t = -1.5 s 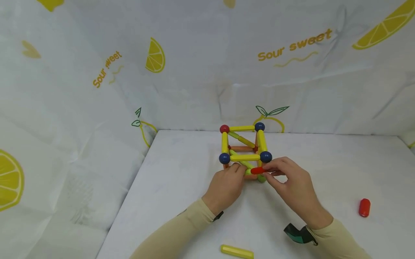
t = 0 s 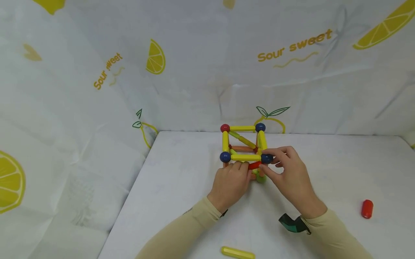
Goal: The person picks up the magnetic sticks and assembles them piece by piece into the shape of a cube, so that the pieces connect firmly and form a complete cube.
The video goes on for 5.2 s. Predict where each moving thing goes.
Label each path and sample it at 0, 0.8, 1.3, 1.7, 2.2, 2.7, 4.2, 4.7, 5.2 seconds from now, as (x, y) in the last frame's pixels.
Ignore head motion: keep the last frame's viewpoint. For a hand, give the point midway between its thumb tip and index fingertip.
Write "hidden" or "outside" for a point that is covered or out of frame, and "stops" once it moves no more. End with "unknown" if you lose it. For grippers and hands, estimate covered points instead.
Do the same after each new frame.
long yellow magnetic stick: (238, 253) (238, 253) (238, 253) (238, 253) (240, 255) (238, 236) (243, 187) (243, 144) (241, 139)
short red magnetic stick: (367, 209) (367, 209) (367, 209) (367, 209) (367, 209) (358, 207) (267, 183) (258, 134) (253, 128)
left hand: (253, 172) (251, 169) (251, 169) (251, 179) (245, 256) (247, 239) (256, 187) (250, 151) (247, 142)
right hand: (268, 162) (267, 161) (266, 160) (283, 162) (369, 209) (358, 210) (267, 187) (261, 140) (257, 132)

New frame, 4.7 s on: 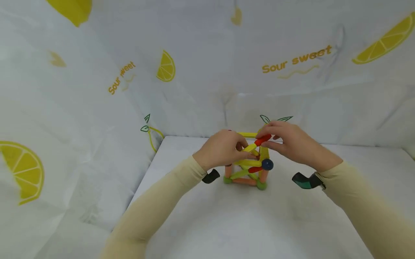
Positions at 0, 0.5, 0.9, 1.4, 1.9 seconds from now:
left hand: (254, 156) (251, 148) stops

